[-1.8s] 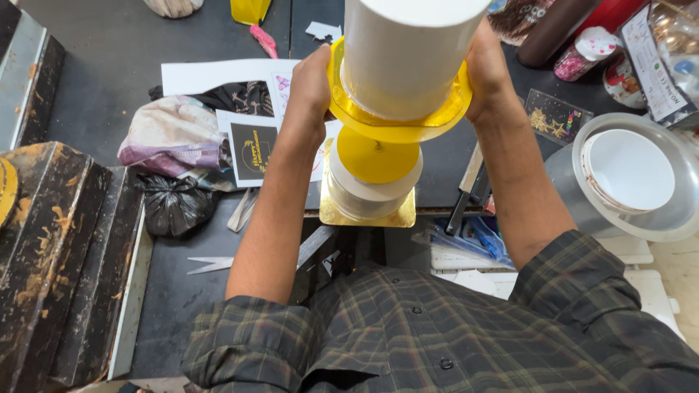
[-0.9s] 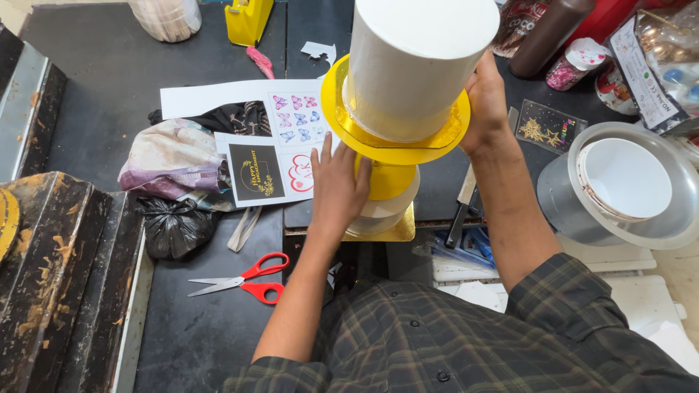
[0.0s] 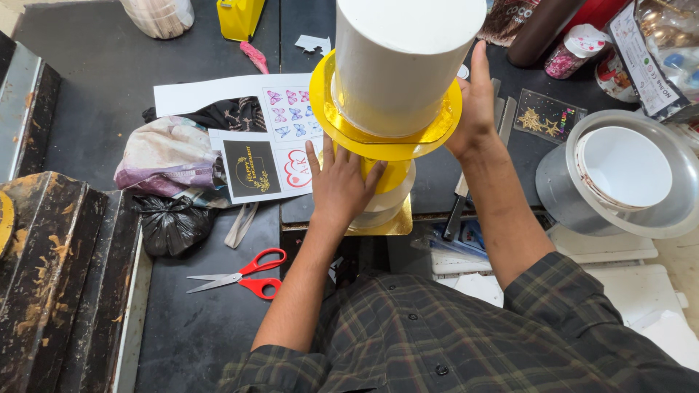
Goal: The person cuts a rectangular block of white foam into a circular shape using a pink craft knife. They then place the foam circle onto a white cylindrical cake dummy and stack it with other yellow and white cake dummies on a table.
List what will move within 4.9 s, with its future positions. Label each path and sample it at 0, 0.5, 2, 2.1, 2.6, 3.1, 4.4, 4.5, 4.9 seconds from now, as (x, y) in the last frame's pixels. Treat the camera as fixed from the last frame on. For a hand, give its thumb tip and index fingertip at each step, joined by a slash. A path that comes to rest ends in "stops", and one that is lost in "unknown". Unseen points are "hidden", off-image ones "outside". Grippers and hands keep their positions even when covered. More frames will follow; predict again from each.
white cake tier on yellow stand: (395, 66) (395, 72) (405, 78) (407, 75) (420, 67) (410, 69) (409, 74) stops
left hand: (383, 163)/(359, 131) (383, 165)/(356, 138) (320, 167)/(303, 143) (305, 169)/(290, 150) (342, 171)/(323, 142) (369, 158)/(351, 128) (388, 155)/(363, 122) (391, 154)/(354, 118) (337, 136)/(317, 98)
right hand: (486, 46)/(411, 54) (468, 64)/(412, 56) (448, 109)/(423, 96) (445, 114)/(424, 101) (410, 143)/(409, 114) (415, 139)/(413, 109) (403, 141)/(409, 116) (408, 135)/(414, 110) (444, 105)/(432, 83)

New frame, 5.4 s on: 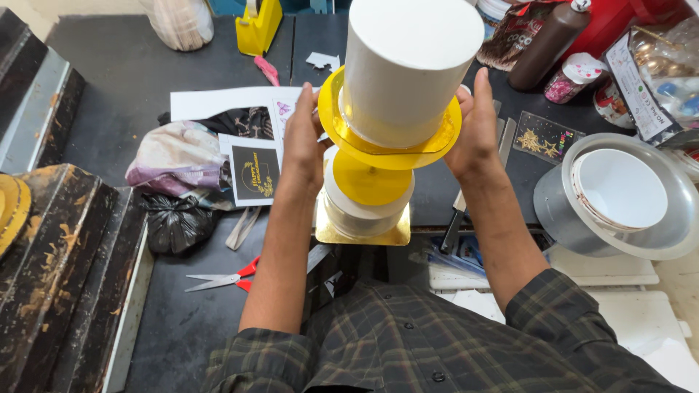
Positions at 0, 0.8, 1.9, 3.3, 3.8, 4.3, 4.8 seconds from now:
white cake tier on yellow stand: (400, 83) (306, 114) (154, 351) (164, 348) stops
left hand: (305, 89)/(336, 91) (212, 136)/(243, 114) outside/(111, 384) outside (286, 348)/(293, 352) (292, 279)/(295, 281) (290, 274)/(293, 277)
right hand: (486, 72)/(424, 73) (412, 55)/(338, 65) (194, 259)/(169, 290) (340, 155)/(332, 140) (321, 163)/(313, 140) (313, 166)/(306, 142) (313, 166)/(306, 144)

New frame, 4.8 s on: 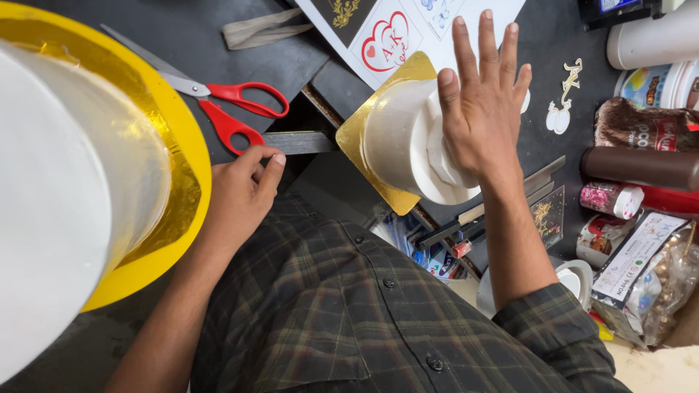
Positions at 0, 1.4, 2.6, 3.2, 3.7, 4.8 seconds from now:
white cake tier on yellow stand: (76, 180) (76, 180) (76, 180) (76, 180) (76, 180) outside
left hand: (281, 160)/(276, 158) (280, 162)/(276, 157) (229, 201)/(229, 187) (142, 233)/(152, 230) outside outside
right hand: (442, 76)/(455, 25) (462, 83)/(487, 19) (482, 103)/(503, 36) (659, 134)/(665, 77) (345, 47)/(257, 24) outside

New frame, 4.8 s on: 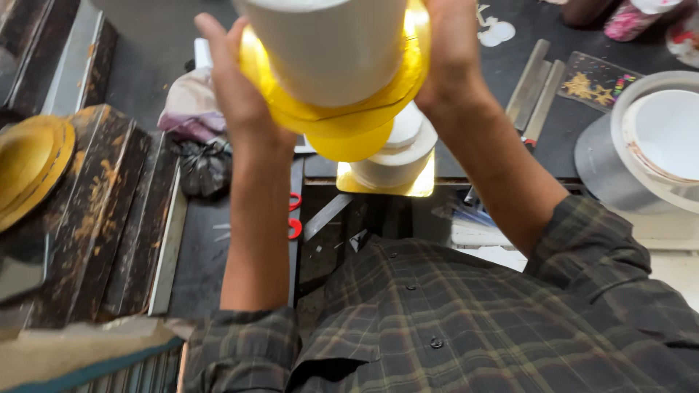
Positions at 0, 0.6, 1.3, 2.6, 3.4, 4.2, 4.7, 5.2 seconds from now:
white cake tier on yellow stand: (333, 49) (407, 12) (417, 10) (418, 8) (413, 4) (416, 9) (409, 13) (414, 18)
left hand: (199, 25)/(268, 6) (306, 0)/(348, 4) (322, 9)/(351, 10) (341, 21)/(355, 4) (341, 13)/(354, 0) (333, 18)/(352, 8) (331, 14)/(353, 0) (309, 22)/(338, 28)
right hand: outside outside outside outside outside outside/(462, 4) outside outside

